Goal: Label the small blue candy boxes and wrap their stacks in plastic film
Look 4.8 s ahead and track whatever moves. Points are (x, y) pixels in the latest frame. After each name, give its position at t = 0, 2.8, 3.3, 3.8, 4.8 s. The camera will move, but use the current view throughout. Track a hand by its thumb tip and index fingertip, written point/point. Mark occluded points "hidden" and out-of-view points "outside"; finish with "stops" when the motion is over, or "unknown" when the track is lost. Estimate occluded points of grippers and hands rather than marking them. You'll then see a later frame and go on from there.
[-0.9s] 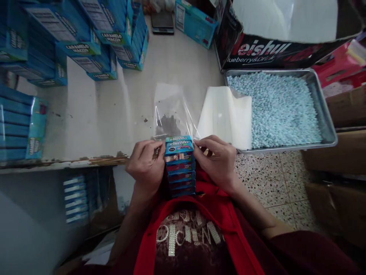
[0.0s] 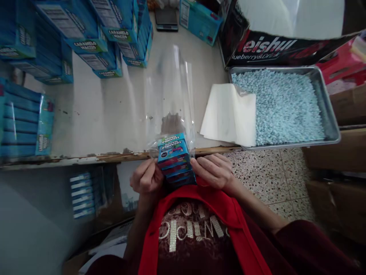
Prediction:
clear plastic film sleeve: (170, 103) (165, 111) (176, 120) (164, 112) (166, 126)
left hand: (158, 160)/(154, 165) (158, 159)/(150, 148) (155, 137)/(158, 133) (153, 120)/(154, 112) (151, 160)/(156, 155)
right hand: (195, 165)/(190, 165) (193, 151)/(190, 139) (180, 157)/(173, 146) (176, 105)/(171, 106) (185, 151)/(181, 152)

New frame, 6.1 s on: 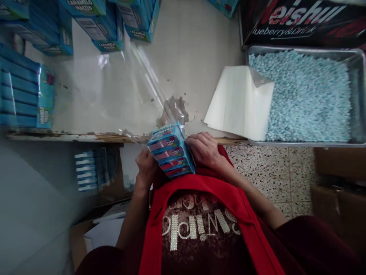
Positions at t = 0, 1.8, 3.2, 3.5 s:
stack of blue candy boxes: (171, 152) (190, 119) (190, 60) (214, 16)
clear plastic film sleeve: (150, 95) (190, 114) (190, 58) (213, 13)
right hand: (190, 145)/(185, 144) (197, 158)/(200, 142) (195, 59)/(207, 36) (222, 96)/(228, 86)

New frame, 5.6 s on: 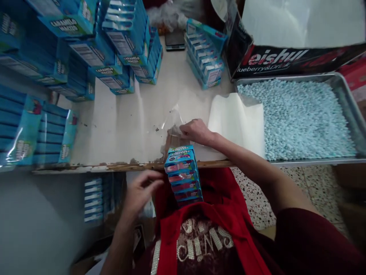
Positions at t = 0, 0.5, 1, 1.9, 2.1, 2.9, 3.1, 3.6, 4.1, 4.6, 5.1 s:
stack of blue candy boxes: (184, 175) (184, 175) (184, 175) (184, 172) (187, 170) (188, 163) (188, 163) (187, 163) (187, 162) (181, 163) (181, 163)
clear plastic film sleeve: (174, 119) (183, 117) (181, 124) (171, 125) (181, 118) (183, 111) (168, 109) (176, 125) (182, 123) (185, 121) (183, 113)
left hand: (163, 179)/(164, 175) (171, 134)/(170, 139) (166, 145)/(167, 150) (160, 165)/(166, 167) (164, 147)/(170, 152) (170, 157)/(173, 153) (169, 156)/(168, 156) (171, 144)/(168, 146) (168, 146)/(162, 147) (172, 141)/(164, 145) (172, 136)/(169, 136)
right hand: (182, 134)/(186, 135) (181, 139)/(187, 138) (197, 144)/(197, 147) (199, 161)/(194, 163) (202, 148)/(198, 153) (205, 153)/(199, 151) (206, 150)/(199, 148) (206, 149)/(204, 151) (205, 149)/(203, 151) (203, 146)/(205, 151) (202, 137)/(202, 135)

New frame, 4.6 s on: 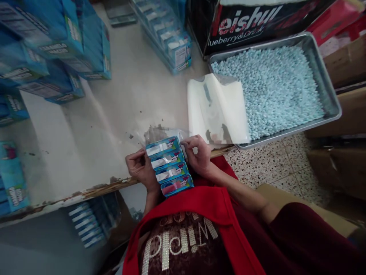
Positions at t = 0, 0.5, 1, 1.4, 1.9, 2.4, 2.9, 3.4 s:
stack of blue candy boxes: (169, 166) (169, 164) (171, 169) (176, 172) stops
clear plastic film sleeve: (159, 122) (155, 111) (155, 120) (163, 126) (162, 124) (160, 122) (159, 128) (155, 124)
left hand: (151, 148)/(143, 154) (149, 142)/(146, 142) (156, 146)/(149, 151) (155, 148)/(148, 150) (156, 144)/(154, 142) (157, 148)/(157, 152) (150, 166)/(151, 165) (152, 181)/(151, 182)
right hand: (187, 145)/(189, 151) (184, 134)/(183, 132) (183, 136)/(184, 140) (187, 140)/(190, 143) (186, 141)/(186, 145) (186, 145)/(187, 149) (193, 158)/(191, 163) (190, 175)/(187, 175)

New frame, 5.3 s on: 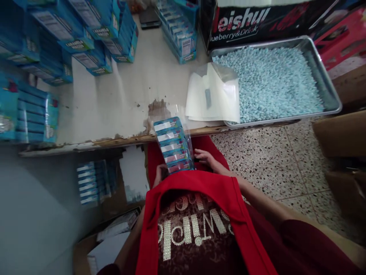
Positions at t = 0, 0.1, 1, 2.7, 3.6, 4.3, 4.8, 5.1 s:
stack of blue candy boxes: (174, 145) (174, 143) (174, 123) (177, 1) stops
stack of blue candy boxes: (100, 18) (100, 18) (100, 18) (100, 18) outside (137, 84) (163, 131) (171, 144)
clear plastic film sleeve: (174, 139) (173, 138) (173, 120) outside stops
clear plastic film sleeve: hidden hidden hidden hidden (210, 92) (225, 80) (159, 85) (153, 98)
right hand: (197, 179)/(193, 164) (194, 177)/(189, 153) (186, 148)/(184, 137) (205, 81)/(204, 64) (215, 107)/(218, 108) (228, 66)/(225, 67) (166, 94)/(164, 93) (168, 105)/(167, 108)

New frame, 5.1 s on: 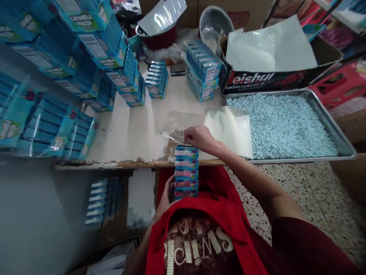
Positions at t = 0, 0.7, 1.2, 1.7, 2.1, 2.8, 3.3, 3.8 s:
stack of blue candy boxes: (186, 173) (187, 168) (187, 168) (185, 163) (183, 166) (183, 167) (188, 170) (194, 173)
clear plastic film sleeve: (177, 131) (182, 121) (182, 131) (179, 114) (178, 112) (173, 113) (181, 122) (193, 131)
left hand: (184, 198)/(178, 174) (174, 135)/(175, 138) (174, 142)/(178, 145) (170, 151)/(172, 150) (165, 162)/(165, 159) (165, 154)/(168, 155) (174, 165)/(174, 170) (184, 168)/(182, 171)
right hand: (189, 138)/(188, 140) (186, 135)/(187, 137) (198, 145)/(194, 148) (198, 149)/(194, 151) (195, 162)/(191, 162) (194, 158)/(189, 159) (203, 168)/(203, 175) (211, 175)/(207, 175)

